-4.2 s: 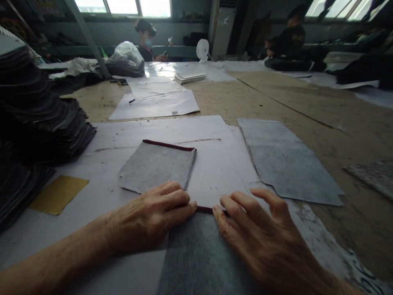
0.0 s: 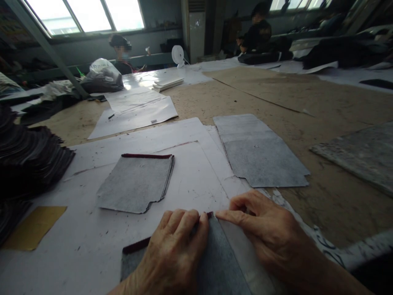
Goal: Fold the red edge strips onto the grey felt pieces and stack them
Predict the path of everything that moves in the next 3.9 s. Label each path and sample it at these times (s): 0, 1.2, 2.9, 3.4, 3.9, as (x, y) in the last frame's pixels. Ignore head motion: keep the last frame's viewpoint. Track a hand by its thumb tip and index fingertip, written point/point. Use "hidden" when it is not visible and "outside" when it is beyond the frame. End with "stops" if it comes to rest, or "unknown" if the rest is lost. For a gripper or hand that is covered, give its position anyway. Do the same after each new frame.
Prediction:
grey felt piece with red edge: (184, 266) (199, 278) (144, 183) (142, 177) (139, 170)
left hand: (193, 239)/(210, 217) (174, 248)/(181, 225) unknown
right hand: (240, 217)/(217, 214) (225, 212)/(213, 211) (154, 157)/(159, 148) (168, 142)/(172, 141) (265, 183)/(258, 181)

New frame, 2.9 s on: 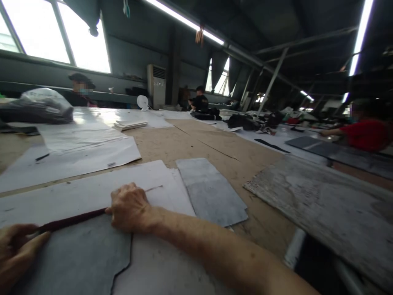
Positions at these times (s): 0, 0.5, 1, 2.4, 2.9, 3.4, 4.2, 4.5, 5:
grey felt piece with red edge: (80, 258) (80, 249) (79, 239) stops
grey felt piece with red edge: hidden hidden hidden (311, 179) outside outside outside outside outside
right hand: (106, 213)/(115, 198) (128, 191)/(132, 188) (220, 223)/(215, 223) (297, 177)/(299, 197) unknown

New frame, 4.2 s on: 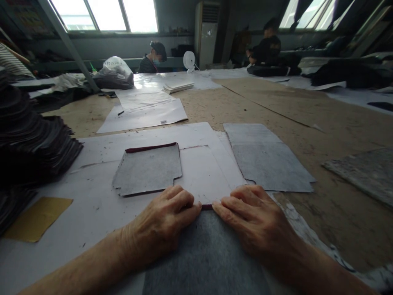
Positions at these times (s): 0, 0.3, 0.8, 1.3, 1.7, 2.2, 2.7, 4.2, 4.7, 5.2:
grey felt piece with red edge: (203, 254) (197, 257) (184, 253) (170, 249) (170, 242) (169, 241) (183, 248) (237, 266) (233, 257) (229, 277)
left hand: (187, 213)/(205, 210) (193, 217)/(202, 219) (160, 214)/(179, 209) (156, 219)/(168, 218) (135, 246)/(156, 229) (133, 253)/(156, 231) (127, 261)/(155, 239) unknown
right hand: (226, 213)/(215, 208) (218, 216)/(208, 209) (208, 219)/(192, 207) (180, 216)/(172, 215) (184, 217)/(158, 209) (188, 217)/(151, 211) (220, 231)/(195, 220) (250, 235)/(241, 213) (244, 265)/(234, 245) (259, 280)/(255, 261)

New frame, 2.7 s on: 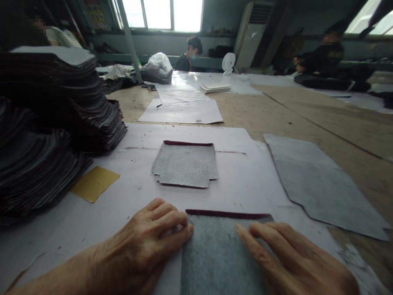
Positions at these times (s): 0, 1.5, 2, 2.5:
grey felt piece with red edge: (224, 256) outside (278, 285) outside
right hand: (264, 251)/(237, 230) (301, 268)/(287, 239) outside/(275, 271) outside

